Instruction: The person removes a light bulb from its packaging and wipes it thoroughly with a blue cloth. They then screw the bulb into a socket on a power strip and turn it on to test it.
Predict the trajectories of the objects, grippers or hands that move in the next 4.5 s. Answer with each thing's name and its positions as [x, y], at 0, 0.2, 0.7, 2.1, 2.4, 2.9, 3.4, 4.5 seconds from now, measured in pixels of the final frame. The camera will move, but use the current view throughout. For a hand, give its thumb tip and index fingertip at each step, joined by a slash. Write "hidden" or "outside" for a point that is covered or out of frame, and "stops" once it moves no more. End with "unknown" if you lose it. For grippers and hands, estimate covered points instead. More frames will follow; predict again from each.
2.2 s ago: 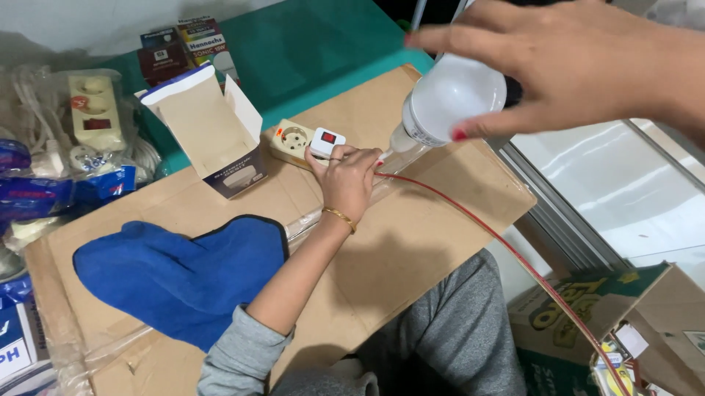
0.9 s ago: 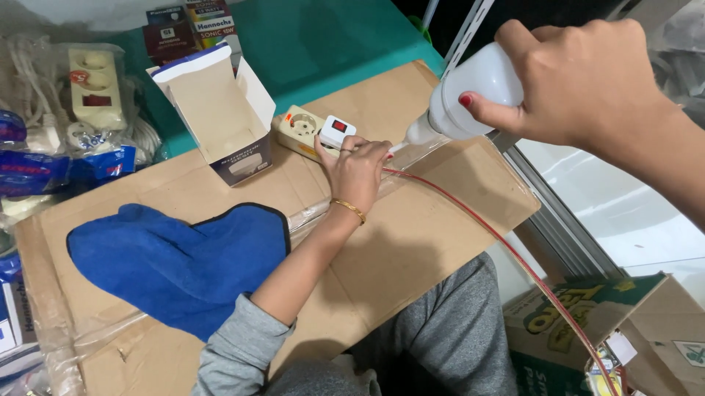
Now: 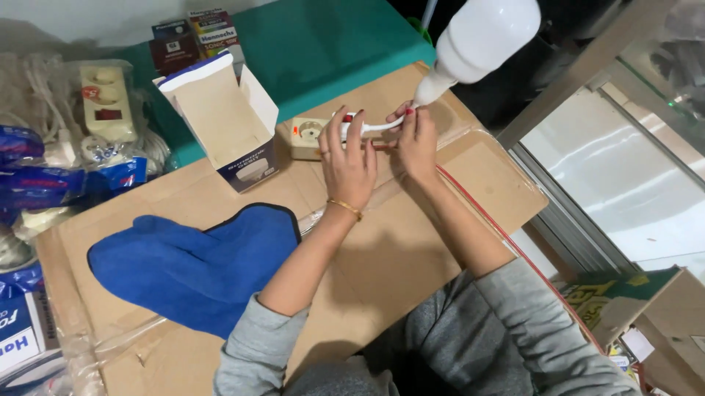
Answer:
large white LED bulb: [487, 33] [468, 20] [439, 28] [462, 45] [447, 39] [471, 43] stops
left hand: [370, 139]/[366, 114] [352, 147]/[353, 121] [352, 155]/[355, 122] [352, 157]/[302, 104] [352, 158]/[312, 108] [352, 157]/[317, 109] [350, 157]/[327, 114] [348, 158]/[334, 119]
right hand: [411, 109]/[395, 113] [410, 101]/[396, 99] [393, 111]/[392, 106] [398, 120]/[396, 112] [395, 115]/[391, 106] [397, 116]/[389, 118] [393, 116]/[380, 129] [396, 112]/[382, 128]

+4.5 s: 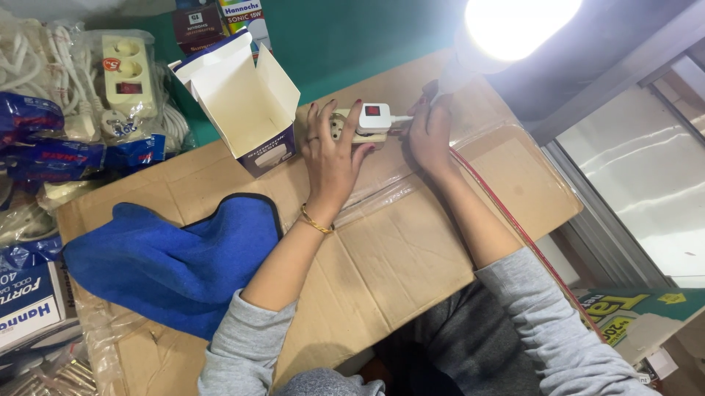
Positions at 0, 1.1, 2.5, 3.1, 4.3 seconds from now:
large white LED bulb: [518, 22] [516, 24] [509, 26] [509, 27] [490, 20]
left hand: [370, 144]/[359, 101] [366, 146]/[373, 110] [369, 144]/[368, 105] [368, 145]/[370, 102] [455, 111]/[415, 47]
right hand: [425, 97]/[408, 113] [425, 101]/[417, 102] [430, 99]/[429, 90] [431, 99]/[429, 90] [419, 105]/[427, 85]

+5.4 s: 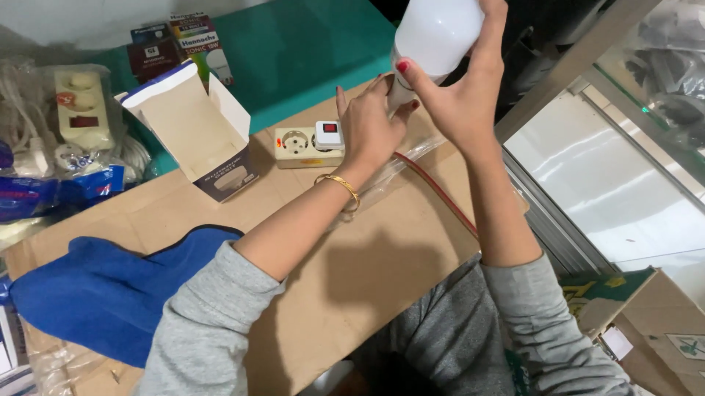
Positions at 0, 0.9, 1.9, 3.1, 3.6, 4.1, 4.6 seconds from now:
large white LED bulb: [436, 35] [444, 37] [450, 41] [457, 51] [455, 41] [489, 20] outside
left hand: [412, 103]/[402, 85] [417, 107]/[404, 85] [414, 115]/[412, 94] [414, 115]/[410, 90] [416, 114]/[411, 91] [421, 121]/[413, 92] [423, 121]/[385, 76]
right hand: [406, 59]/outside [422, 54]/outside [443, 47]/outside [470, 72]/[437, 18] [490, 69]/[449, 44] unknown

